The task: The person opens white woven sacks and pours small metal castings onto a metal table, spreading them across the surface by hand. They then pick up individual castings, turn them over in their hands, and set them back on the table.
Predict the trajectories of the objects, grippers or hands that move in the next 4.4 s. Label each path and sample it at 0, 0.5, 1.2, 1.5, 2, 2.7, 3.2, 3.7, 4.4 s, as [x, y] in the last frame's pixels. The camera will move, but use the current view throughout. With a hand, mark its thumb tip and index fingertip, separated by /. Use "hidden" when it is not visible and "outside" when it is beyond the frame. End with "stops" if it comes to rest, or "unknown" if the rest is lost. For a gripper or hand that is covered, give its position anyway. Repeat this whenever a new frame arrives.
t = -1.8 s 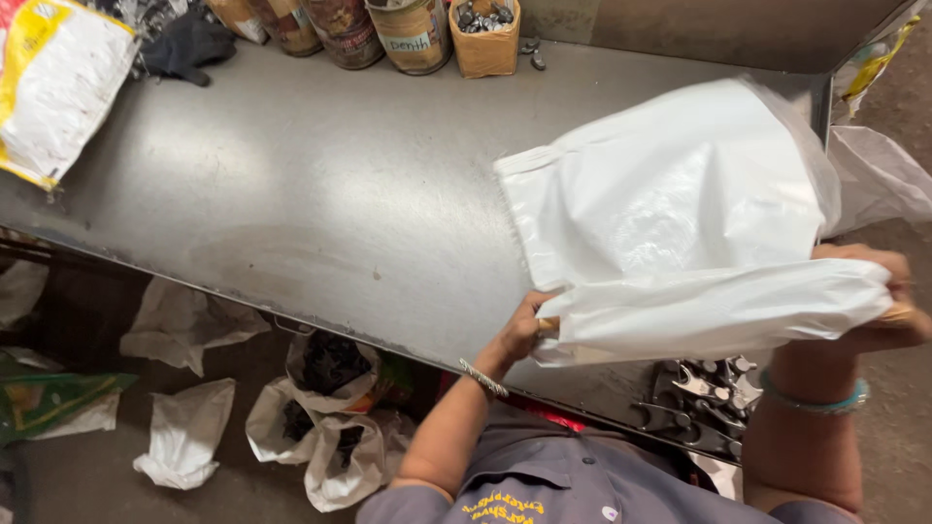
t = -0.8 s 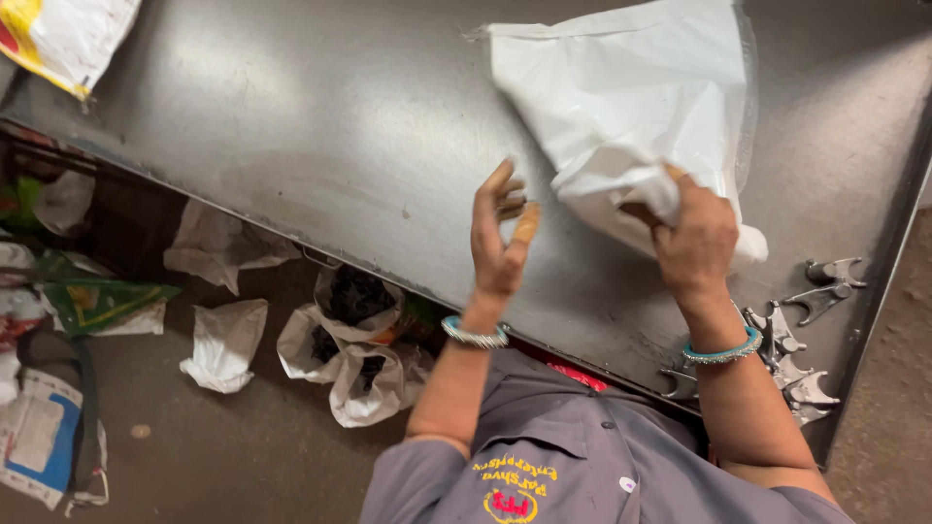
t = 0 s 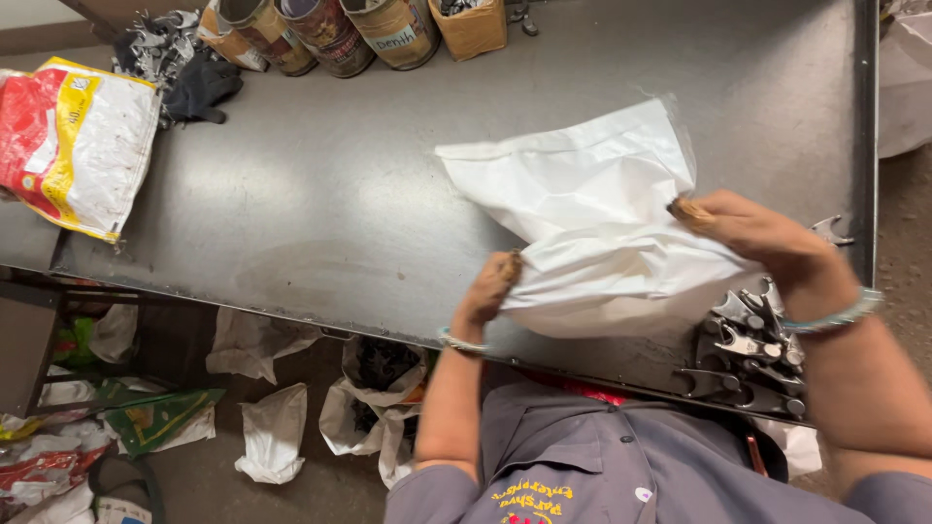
white woven sack: [590, 226] [667, 149] [634, 155] [615, 191] [644, 181] [597, 236] [592, 151] [662, 156] [718, 196]
left hand: [521, 252]/[529, 278] [497, 261]/[499, 211] [534, 241]/[521, 202] [469, 241]/[451, 222] [521, 253]/[474, 222] [566, 321]/[565, 298] [592, 265]/[585, 248] [610, 275]/[556, 233] [542, 203]/[543, 223]
right hand: [687, 217]/[669, 229] [850, 172]/[812, 174] [731, 214]/[741, 187] [713, 186]/[723, 179] [682, 253]/[716, 211] [679, 201]/[679, 220] [617, 290]/[623, 206] [677, 199]/[721, 164] [850, 200]/[815, 167]

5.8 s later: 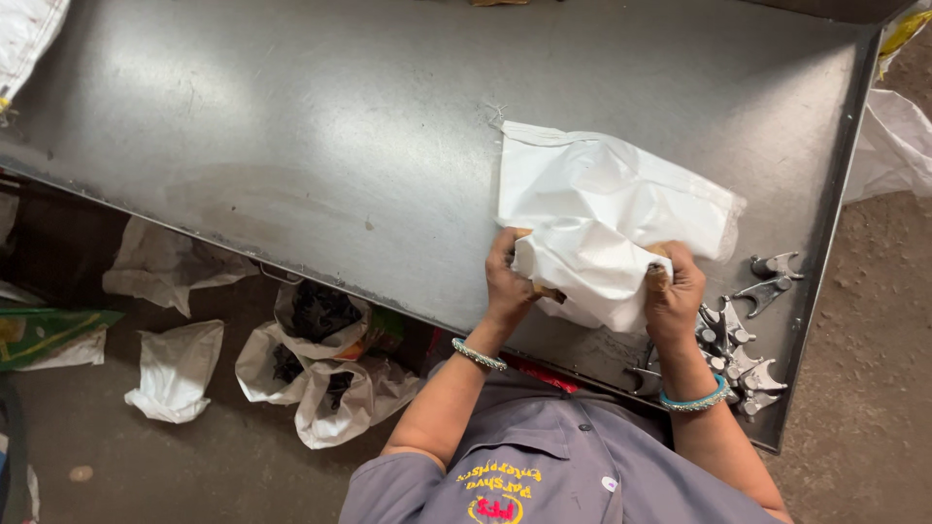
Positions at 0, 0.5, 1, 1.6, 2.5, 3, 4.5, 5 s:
white woven sack: [612, 218] [613, 221] [663, 165] [695, 135] [692, 113] [686, 117] hidden [664, 164]
bunch of forked metal castings: [724, 361] [724, 361] [724, 361] [724, 361] [724, 361] [724, 361] [724, 361] [701, 366]
left hand: [571, 287]/[539, 236] [541, 261]/[520, 231] [613, 235]/[563, 161] [657, 176]/[692, 144] [651, 148]/[643, 53] [569, 169]/[532, 112] unknown
right hand: [656, 266]/[644, 253] [719, 216]/[699, 230] [832, 215]/[834, 208] [640, 201]/[651, 174] [616, 204]/[633, 160] [809, 139]/[748, 122] [736, 427]/[780, 358] [700, 440]/[733, 366]

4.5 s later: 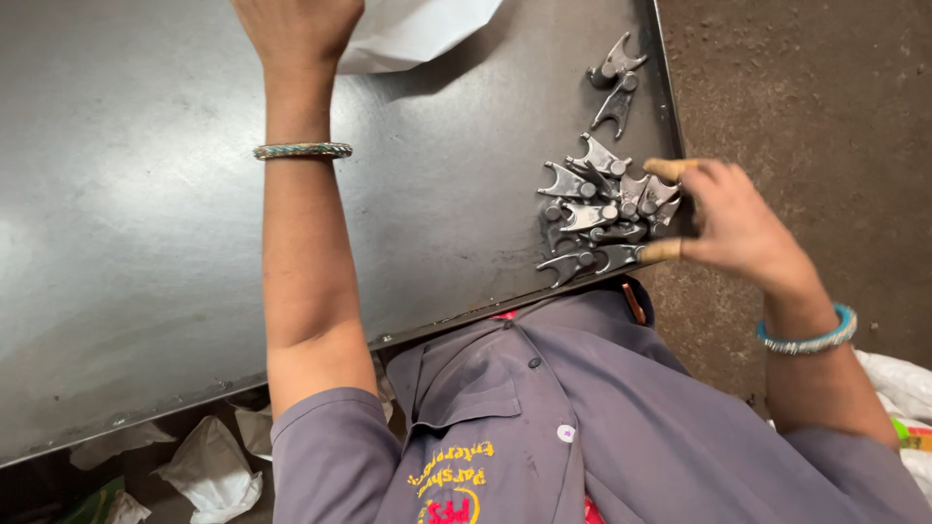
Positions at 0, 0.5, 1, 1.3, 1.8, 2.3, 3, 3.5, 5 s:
white woven sack: hidden [386, 49] [386, 49] [386, 49] [352, 68] [347, 82] stops
bunch of forked metal castings: [604, 211] [591, 209] [462, 244] [433, 239] [434, 239] [431, 251] stops
right hand: [645, 255]/[651, 161] [627, 270]/[619, 187] [497, 281]/[472, 220] [538, 214]/[513, 165] [461, 76]/[440, 47] [446, 188]/[425, 183] [582, 167]/[601, 138] [622, 76]/[647, 57] [555, 232]/[540, 147]

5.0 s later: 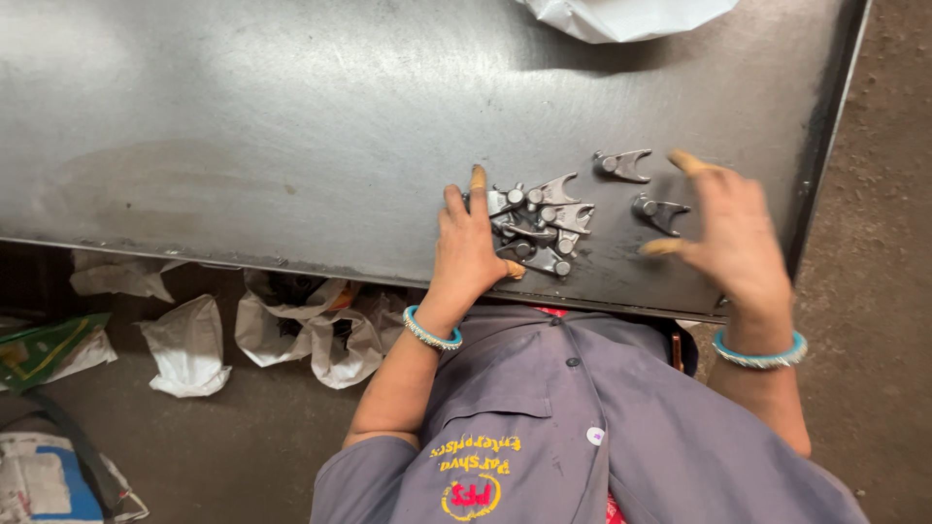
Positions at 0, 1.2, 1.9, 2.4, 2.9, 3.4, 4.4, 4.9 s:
white woven sack: [629, 17] [629, 17] [629, 17] [629, 17] [629, 17] outside outside outside
bunch of forked metal castings: [536, 226] [558, 173] outside outside outside outside outside outside
left hand: [514, 269]/[475, 167] [540, 216]/[536, 146] outside [591, 92]/[579, 57] [594, 110]/[576, 83] outside outside outside
right hand: [655, 254]/[683, 168] [567, 229]/[577, 173] [641, 37]/outside [591, 165]/[576, 130] [636, 138]/[646, 105] [663, 14]/outside outside outside

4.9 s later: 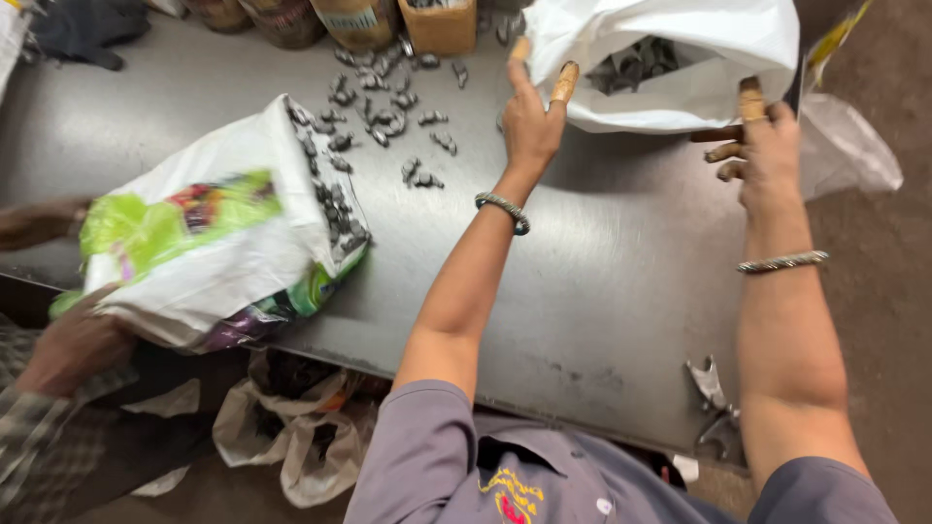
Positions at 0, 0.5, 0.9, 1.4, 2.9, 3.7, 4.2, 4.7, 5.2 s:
white woven sack: [658, 61] [580, 171] stops
light grey forked casting: [706, 383] [706, 383] [706, 383] [728, 385] [745, 395] [558, 335] [435, 363] [148, 513] hidden
left hand: [560, 77]/[516, 42] [552, 336]/[534, 277] [578, 391]/[575, 349] [588, 408]/[591, 373] [585, 408]/[589, 375] [514, 339]/[516, 318] [427, 359]/[428, 349] [152, 487]/[142, 493] [191, 418]/[184, 418]
right hand: [748, 85]/[742, 101] [779, 383]/[790, 364] [682, 414]/[732, 391] [733, 392]/[766, 385] [726, 407]/[760, 399] [582, 334]/[571, 328] [502, 345]/[500, 340] [492, 356]/[491, 348] [500, 360]/[497, 349]

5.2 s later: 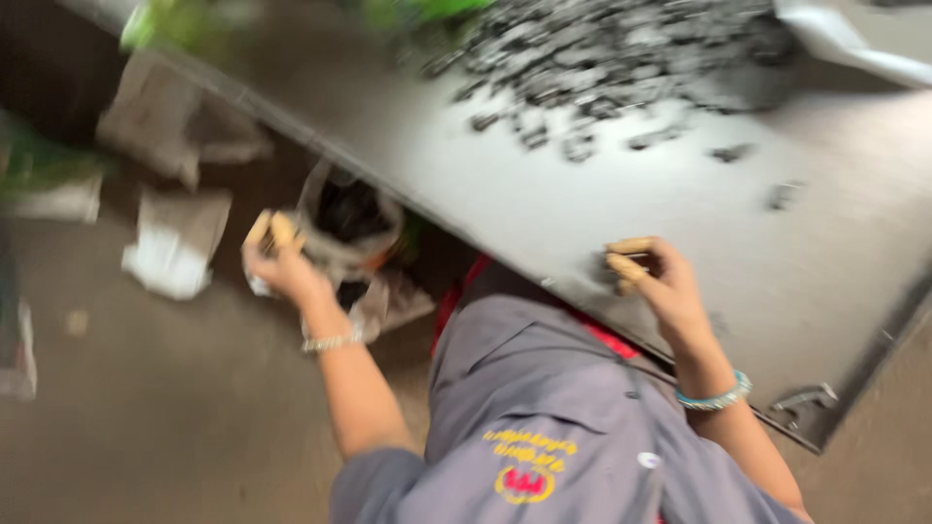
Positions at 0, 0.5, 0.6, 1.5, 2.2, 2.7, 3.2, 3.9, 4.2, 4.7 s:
white woven sack: [859, 41] [859, 41] [859, 41] outside outside outside stops
pile of small metal castings: [612, 65] [612, 65] [612, 65] [612, 65] [612, 65] [556, 49] [570, 53] [538, 146] [557, 157] [564, 155]
left hand: [281, 217]/[272, 215] [525, 79]/[485, 37] [580, 72]/[549, 24] outside outside outside [710, 39]/[715, 1] [620, 63]/[608, 35] outside outside
right hand: [619, 262]/[616, 251] [720, 190]/[818, 161] [707, 167]/[796, 140] outside outside outside [721, 31]/[725, 17] [674, 6]/outside outside outside

